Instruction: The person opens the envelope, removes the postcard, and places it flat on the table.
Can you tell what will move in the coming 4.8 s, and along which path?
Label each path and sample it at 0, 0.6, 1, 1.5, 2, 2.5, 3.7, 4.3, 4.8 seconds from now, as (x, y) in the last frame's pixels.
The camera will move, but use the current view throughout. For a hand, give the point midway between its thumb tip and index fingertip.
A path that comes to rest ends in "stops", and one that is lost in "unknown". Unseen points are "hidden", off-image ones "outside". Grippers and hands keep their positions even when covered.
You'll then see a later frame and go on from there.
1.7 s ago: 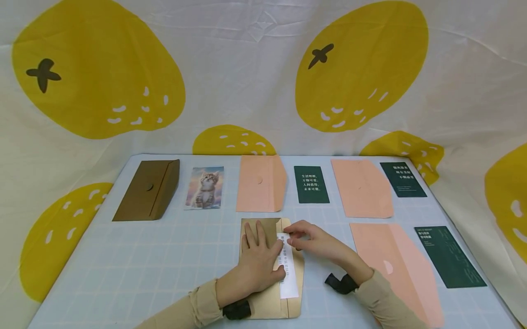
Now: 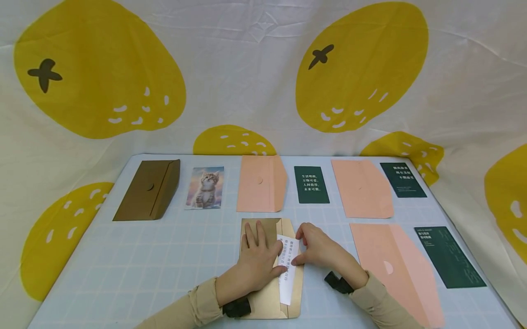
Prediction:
white postcard with teal stripe: (287, 268) (287, 267) (288, 267) (287, 268) (288, 266) (291, 261) (313, 264) (326, 263) (327, 263)
right hand: (295, 254) (297, 256) (298, 256) (297, 255) (300, 250) (303, 243) (317, 248) (331, 248) (328, 252)

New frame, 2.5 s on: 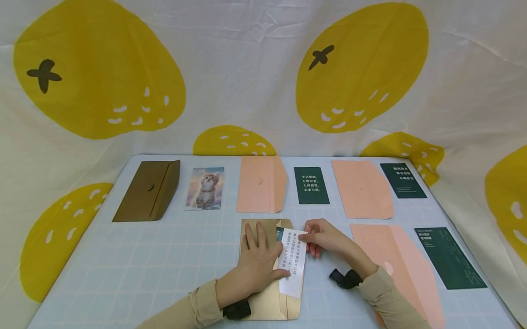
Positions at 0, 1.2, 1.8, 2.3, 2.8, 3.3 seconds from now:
white postcard with teal stripe: (291, 262) (313, 265) (327, 264) stops
right hand: (303, 244) (317, 249) (331, 248) (328, 252) (319, 274) unknown

